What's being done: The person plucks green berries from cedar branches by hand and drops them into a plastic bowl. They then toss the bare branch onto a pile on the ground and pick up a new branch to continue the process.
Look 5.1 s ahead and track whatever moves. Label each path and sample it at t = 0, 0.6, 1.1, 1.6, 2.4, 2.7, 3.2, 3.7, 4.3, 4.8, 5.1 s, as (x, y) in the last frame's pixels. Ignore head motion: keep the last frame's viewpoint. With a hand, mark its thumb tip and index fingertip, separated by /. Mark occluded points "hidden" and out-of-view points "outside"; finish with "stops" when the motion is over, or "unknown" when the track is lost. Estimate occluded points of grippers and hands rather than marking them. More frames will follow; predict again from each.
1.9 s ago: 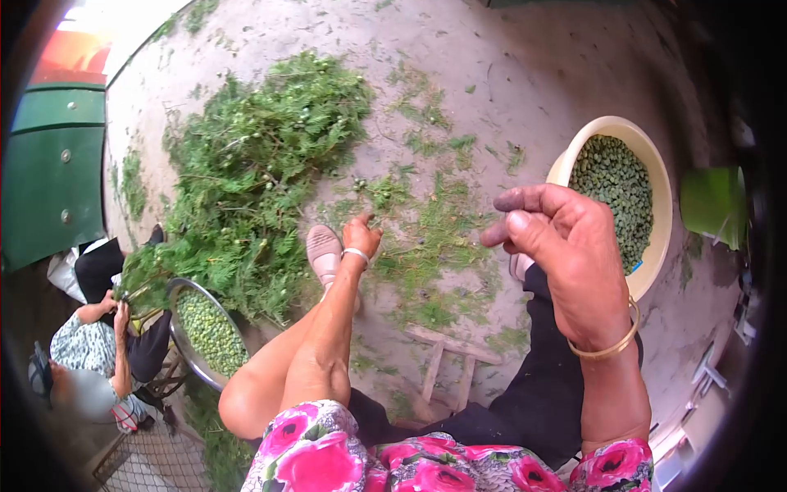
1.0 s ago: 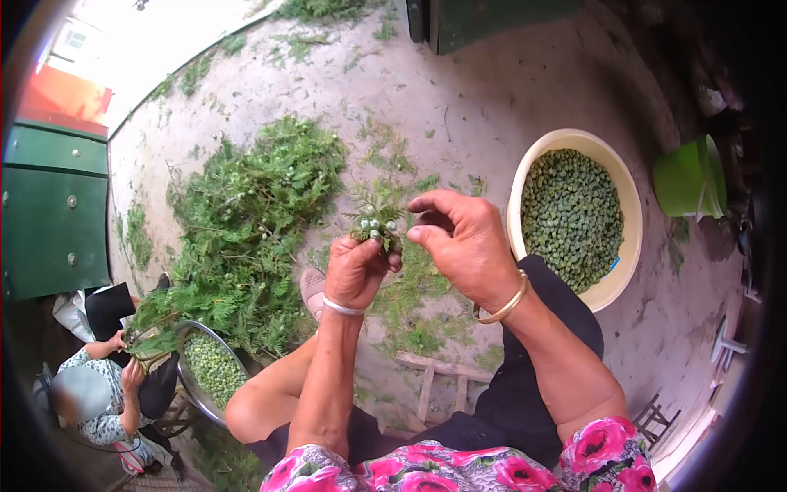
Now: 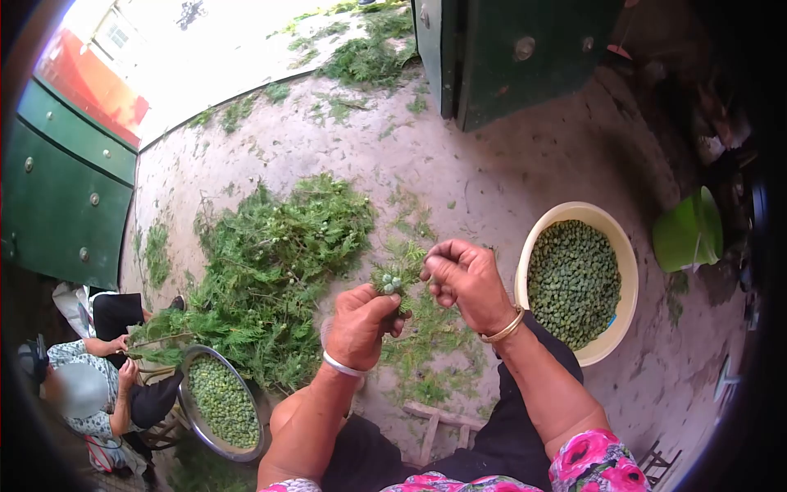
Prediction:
small leafy cedar sprig: (396, 273) (402, 296) (397, 310) (397, 289) (396, 290) (348, 267) hidden hidden hidden hidden hidden
tiny twig with green berries: hidden hidden hidden hidden hidden hidden hidden hidden (422, 286) (441, 295) (442, 298)
left hand: (397, 297)/(395, 300) (408, 309)/(412, 317) (392, 317)/(388, 324) (389, 309)/(395, 307) (385, 308)/(385, 310) (345, 294)/(345, 294) (302, 190)/(305, 190) (374, 296)/(368, 289) (409, 286)/(415, 276) (427, 303)/(430, 284) (429, 293)/(434, 285)
right hand: (431, 258)/(427, 263) (397, 301)/(406, 291) (409, 287)/(409, 297) (428, 262)/(419, 264) (520, 256)/(522, 252) (552, 269)/(561, 263) (476, 294)/(489, 293) (467, 313)/(466, 283) (461, 304)/(463, 296) (457, 292)/(452, 296) (454, 296)/(450, 303)

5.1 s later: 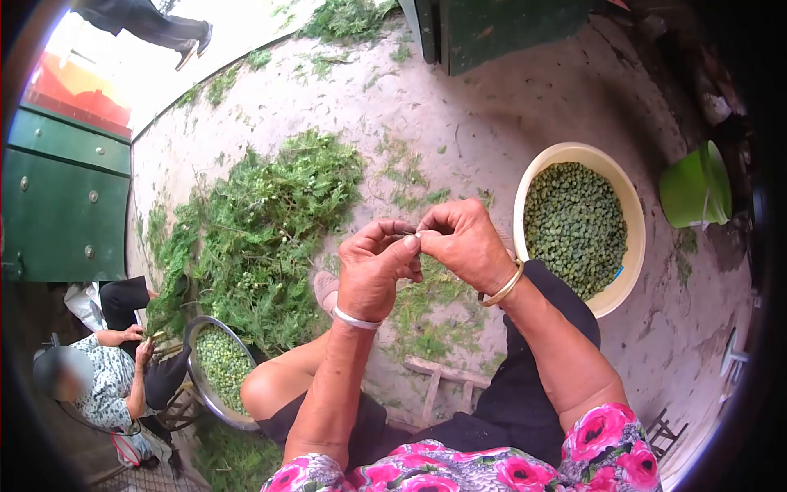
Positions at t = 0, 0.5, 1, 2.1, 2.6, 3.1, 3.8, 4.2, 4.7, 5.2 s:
tiny twig with green berries: (412, 236) (394, 246) hidden hidden hidden hidden hidden hidden hidden hidden
medium cedar branch: hidden hidden hidden (255, 285) (254, 232) (408, 186) (355, 222) (352, 228) (374, 207) (355, 225)
left hand: (396, 231)/(404, 223) (377, 244)/(388, 227) (557, 223)/(534, 174) (258, 296)/(255, 297) (253, 251)/(257, 251) (398, 232)/(406, 232) (312, 219)/(321, 214) (309, 218)/(310, 226) (244, 210)/(254, 209) (315, 219)/(339, 205)
right hand: (423, 233)/(421, 241) (436, 232)/(438, 234) (445, 281)/(442, 255) (435, 271)/(432, 255) (388, 264)/(386, 250) (396, 211)/(386, 207) (359, 220)/(351, 231) (356, 232)/(356, 246) (387, 205)/(385, 236) (374, 219)/(373, 250)

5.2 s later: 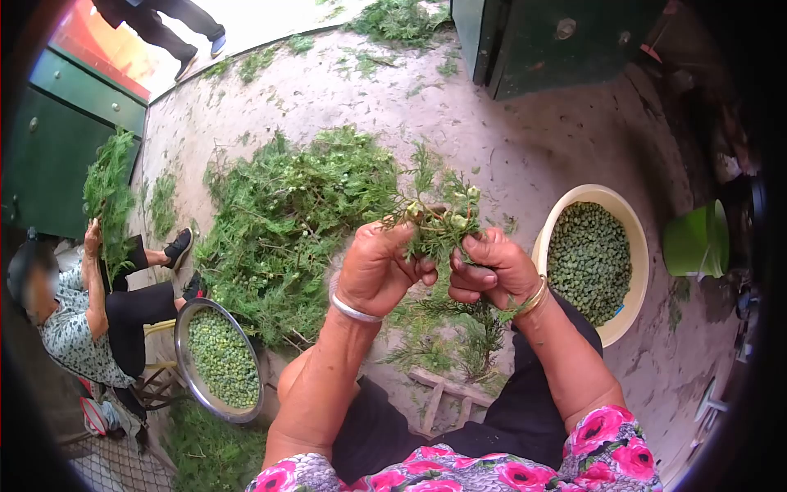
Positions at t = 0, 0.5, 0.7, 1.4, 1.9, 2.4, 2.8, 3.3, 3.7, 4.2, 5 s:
medium cedar branch: (448, 234) (447, 239) (445, 243) (453, 251) (452, 228) (441, 236) (438, 237) (456, 221) (440, 233) (455, 241) (472, 253)
left hand: (407, 221)/(429, 211) (413, 243)/(424, 227) (414, 248)/(419, 233) (353, 217)/(355, 210) (348, 210)/(360, 212) (398, 230)/(391, 241) (396, 224)/(388, 231) (376, 220)/(381, 210) (419, 233)/(420, 233) (349, 212)/(372, 203) (414, 228)/(412, 236)
right hand: (470, 231)/(463, 261) (458, 244)/(455, 258) (454, 253)/(467, 268) (460, 254)/(469, 269) (457, 233)/(462, 250) (441, 247)/(447, 261) (438, 250)/(451, 263) (451, 236)/(458, 255) (443, 245)/(438, 248) (459, 248)/(463, 250) (463, 263)/(463, 261)

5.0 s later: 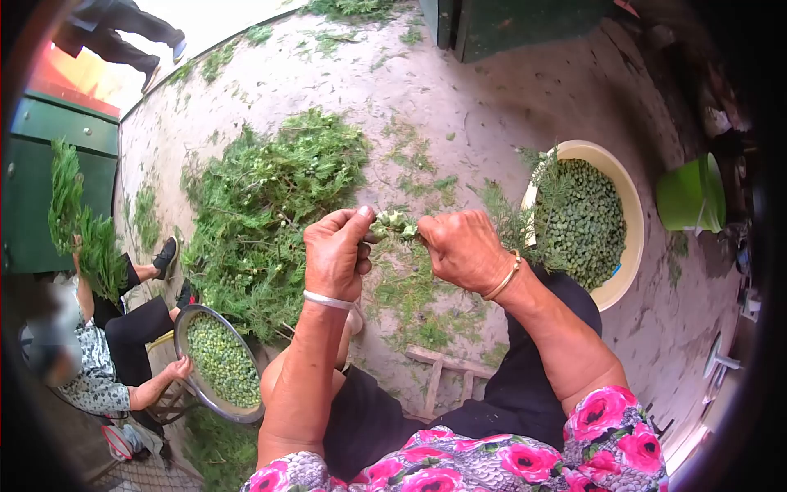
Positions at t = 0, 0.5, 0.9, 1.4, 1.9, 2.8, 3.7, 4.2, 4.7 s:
medium cedar branch: (443, 229) (447, 235) (444, 234) (436, 227) (438, 223) (509, 242) (477, 218) (334, 212) (342, 202)
handful of green berries: hidden hidden hidden (261, 210) (324, 204) (525, 195) hidden hidden hidden
left hand: (374, 210)/(375, 217) (417, 255)/(402, 226) (390, 229)/(387, 222) (249, 194)/(261, 193) (380, 220)/(380, 206) (515, 134)/(547, 150) (458, 266)/(436, 228) (324, 192)/(332, 202) (323, 201)/(326, 211)
right hand: (434, 241)/(435, 237) (432, 249)/(433, 244) (421, 247)/(427, 245) (416, 232)/(429, 235) (421, 226)/(426, 230) (441, 253)/(436, 249) (488, 167)/(479, 170) (497, 154)/(486, 161) (461, 177)/(449, 162)

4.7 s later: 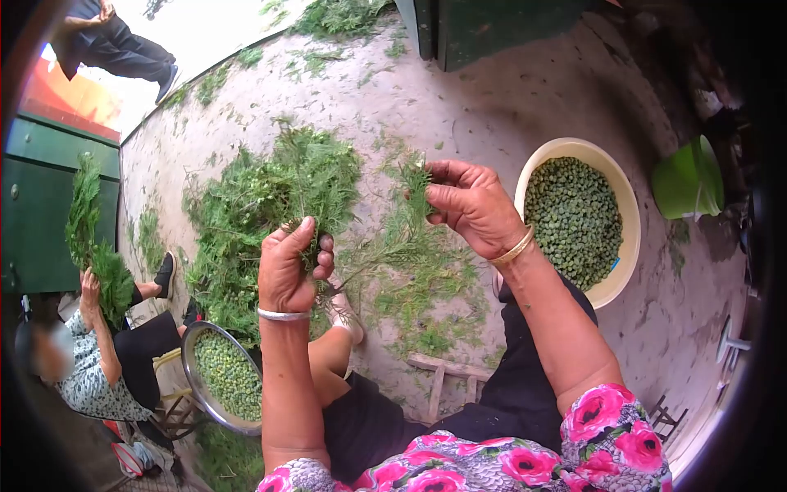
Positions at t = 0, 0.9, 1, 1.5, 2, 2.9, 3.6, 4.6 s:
medium cedar branch: (322, 215) (400, 232) (391, 220) (371, 268) (254, 61) hidden hidden hidden
large cedar branch: hidden hidden hidden hidden hidden (265, 311) (245, 329) (195, 478)
left hand: (306, 216)/(309, 225) (406, 260)/(409, 237) (395, 255)/(396, 236) (395, 287)/(380, 278) (179, 87)/(213, 97) (273, 326)/(286, 335) (256, 360)/(255, 364) outside
right hand: (430, 184)/(420, 171) (492, 175)/(484, 161) (532, 160)/(526, 147) (513, 183)/(526, 173) (478, 199)/(491, 183) (440, 223)/(441, 207) (428, 267)/(432, 250) outside

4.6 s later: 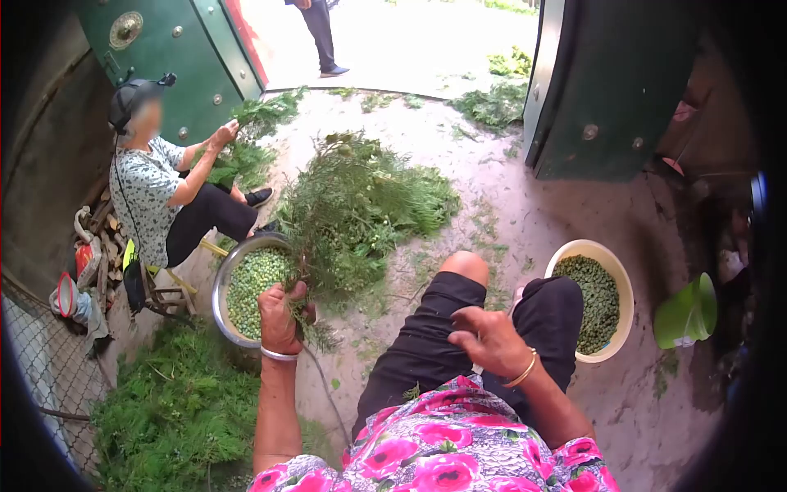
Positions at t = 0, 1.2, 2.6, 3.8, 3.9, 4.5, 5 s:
large cedar branch: (334, 221) (366, 160) (489, 301) (485, 345) stops
left hand: (303, 284)/(302, 288) (288, 254)/(292, 265) (355, 323)/(394, 318) (461, 282)/(459, 271) (466, 291)/(462, 276) (470, 286)/(472, 278) (465, 298)/(464, 301)
right hand: (453, 336)/(457, 319) (480, 343)/(495, 339) (571, 276)/(548, 282) (508, 288)/(520, 265) (496, 294)/(515, 271) (481, 292)/(494, 269) (474, 303)/(474, 273)

